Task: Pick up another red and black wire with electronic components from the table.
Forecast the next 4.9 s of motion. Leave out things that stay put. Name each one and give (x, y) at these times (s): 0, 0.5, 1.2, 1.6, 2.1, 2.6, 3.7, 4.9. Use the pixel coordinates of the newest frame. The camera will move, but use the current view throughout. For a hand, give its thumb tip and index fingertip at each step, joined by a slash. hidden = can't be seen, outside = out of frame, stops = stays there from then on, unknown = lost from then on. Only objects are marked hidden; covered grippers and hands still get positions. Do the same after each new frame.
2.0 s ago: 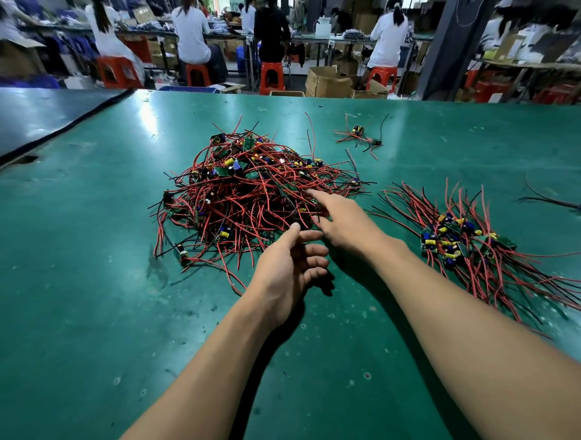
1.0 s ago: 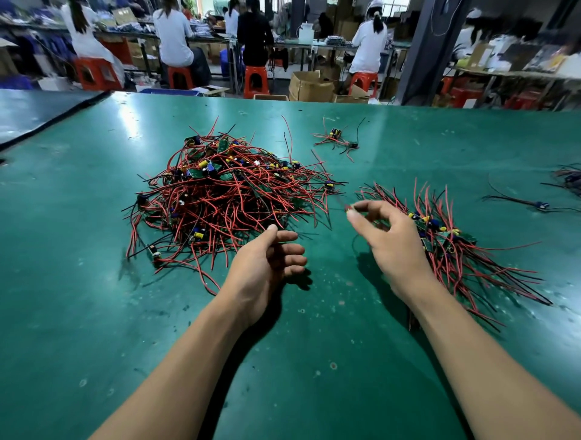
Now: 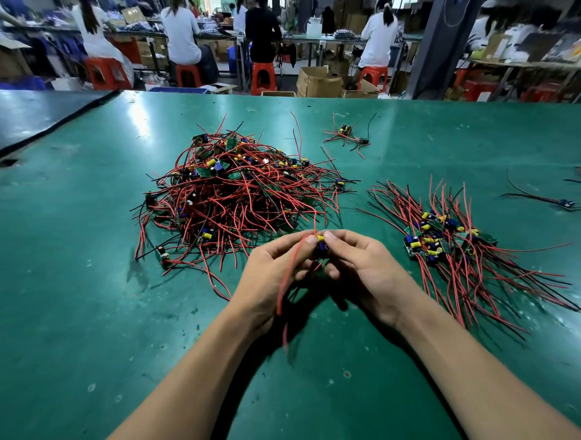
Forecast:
red and black wire with small circuit board: (321, 244) (309, 271) (325, 247) (326, 257) (330, 265) (333, 268) (325, 268) (324, 266)
left hand: (318, 242)/(324, 238) (304, 231)/(307, 235) (326, 247)/(333, 243) (321, 254)/(336, 249) (330, 253)/(342, 257) (330, 260)/(339, 260) stops
right hand: (324, 237)/(314, 240) (309, 257)/(299, 259) (325, 235)/(324, 240) (324, 241)/(321, 239) (329, 246)/(332, 237) (332, 235)/(324, 238) (341, 223)/(339, 233) (344, 224)/(328, 227)

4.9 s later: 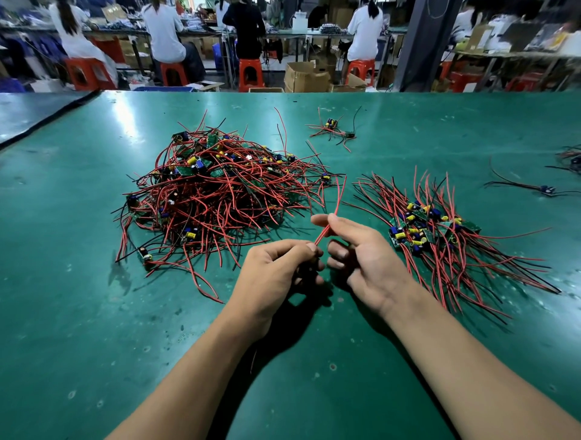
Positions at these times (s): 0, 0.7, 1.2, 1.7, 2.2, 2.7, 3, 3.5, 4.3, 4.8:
red and black wire with small circuit board: (308, 260) (298, 261) (295, 258) (295, 256) (303, 261) (305, 262) (308, 266) (307, 265) (307, 267) (293, 262)
left hand: (313, 250)/(322, 256) (301, 246)/(312, 252) (299, 242)/(309, 248) (302, 243)/(309, 247) (307, 248)/(318, 255) (308, 248)/(321, 251) (313, 252)/(324, 259) (312, 251)/(323, 257) (313, 251)/(324, 258) (299, 247)/(309, 253)
right hand: (327, 218)/(311, 221) (349, 207)/(346, 205) (356, 201)/(351, 205) (300, 238)/(290, 232) (315, 223)/(311, 229) (306, 236)/(295, 243) (327, 219)/(314, 222) (347, 205)/(341, 212) (364, 203)/(367, 210) (358, 204)/(355, 207)

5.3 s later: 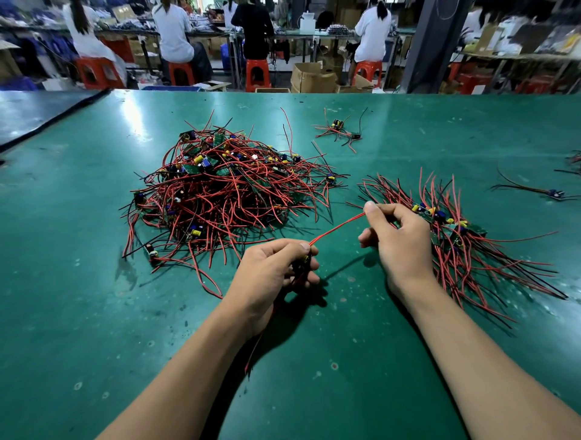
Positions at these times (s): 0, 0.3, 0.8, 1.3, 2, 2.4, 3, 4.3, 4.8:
right hand: (370, 202)/(369, 215) (369, 202)/(369, 209) (371, 195)/(360, 205) (327, 238)/(310, 233) (306, 238)/(309, 249) (312, 237)/(304, 243) (335, 218)/(322, 220) (349, 216)/(349, 211) (352, 216)/(356, 209)

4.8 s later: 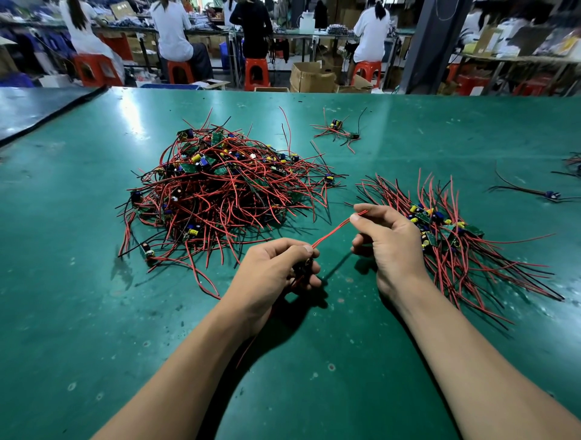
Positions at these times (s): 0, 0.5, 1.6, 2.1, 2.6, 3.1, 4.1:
red and black wire with small circuit board: (303, 267) (302, 266) (307, 262) (313, 245) (316, 230) (300, 250) (305, 265)
left hand: (309, 250)/(318, 256) (307, 250)/(315, 255) (306, 246)/(315, 249) (302, 239)/(301, 221) (302, 232)/(310, 223) (295, 244)/(309, 239) (312, 252)/(322, 258)
right hand: (350, 216)/(354, 209) (355, 214)/(357, 211) (363, 207)/(365, 202) (313, 257)/(296, 231) (300, 239)/(327, 239) (309, 226)/(308, 243) (324, 221)/(333, 224)

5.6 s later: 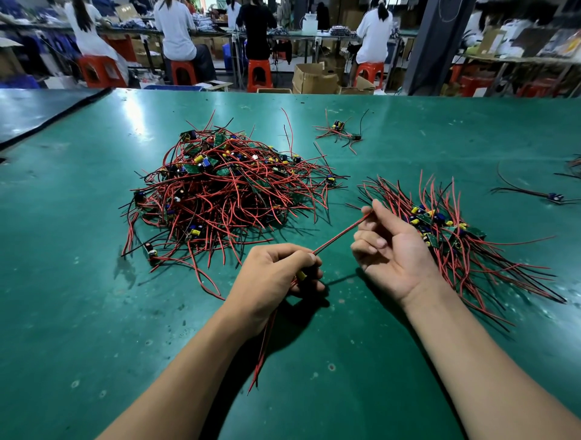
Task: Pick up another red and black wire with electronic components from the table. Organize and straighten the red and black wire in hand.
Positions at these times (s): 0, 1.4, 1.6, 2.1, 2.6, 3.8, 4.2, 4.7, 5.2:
red and black wire with small circuit board: (306, 272) (313, 276) (312, 276) (307, 262) (320, 250) hidden hidden (386, 233) (386, 233)
red and black wire with small circuit board: (330, 181) (330, 181) (330, 181) (330, 181) (330, 181) (330, 181) (330, 181) (324, 188) (302, 204)
left hand: (312, 259)/(321, 267) (320, 264)/(327, 272) (317, 263)/(325, 272) (290, 219)/(314, 248) (280, 214)/(313, 222) (281, 218)/(315, 240) (279, 215)/(313, 238) (276, 215)/(307, 236) (295, 233)/(300, 239)
right hand: (370, 200)/(360, 211) (373, 202)/(370, 212) (374, 203)/(361, 213) (376, 194)/(356, 209) (305, 247)/(318, 214) (352, 232)/(360, 225) (334, 229)/(341, 211) (308, 212)/(309, 215) (309, 238)/(308, 257)

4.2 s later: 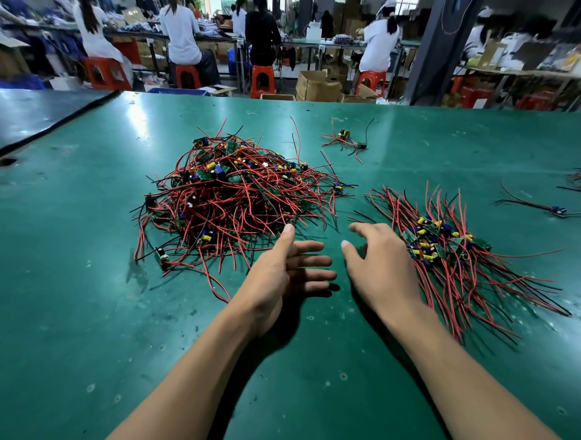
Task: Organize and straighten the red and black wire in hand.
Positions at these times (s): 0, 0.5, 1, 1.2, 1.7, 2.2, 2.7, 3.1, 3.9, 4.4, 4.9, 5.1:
red and black wire with small circuit board: (337, 190) (333, 198) (315, 215) (303, 225) (319, 234) (345, 244) (364, 236) (338, 258) (325, 282) (326, 287) (321, 291) (317, 289)
left hand: (291, 225)/(323, 248) (288, 225)/(318, 246) (306, 243)/(310, 248) (308, 244)/(312, 244) (321, 261)/(324, 260) (336, 285)/(338, 283) (337, 273)/(343, 278) (321, 238)/(334, 255) (330, 260)/(333, 268) (327, 270)/(334, 274) (328, 269)/(339, 279) (323, 269)/(336, 279)
right hand: (343, 239)/(350, 221) (317, 221)/(317, 224) (321, 249)/(320, 268) (308, 261)/(305, 279) (340, 235)/(333, 236) (345, 228)/(330, 240) (364, 220)/(354, 225) (333, 237)/(323, 241) (347, 228)/(333, 241) (327, 255)/(318, 254) (324, 263)/(313, 259) (323, 259)/(316, 258)

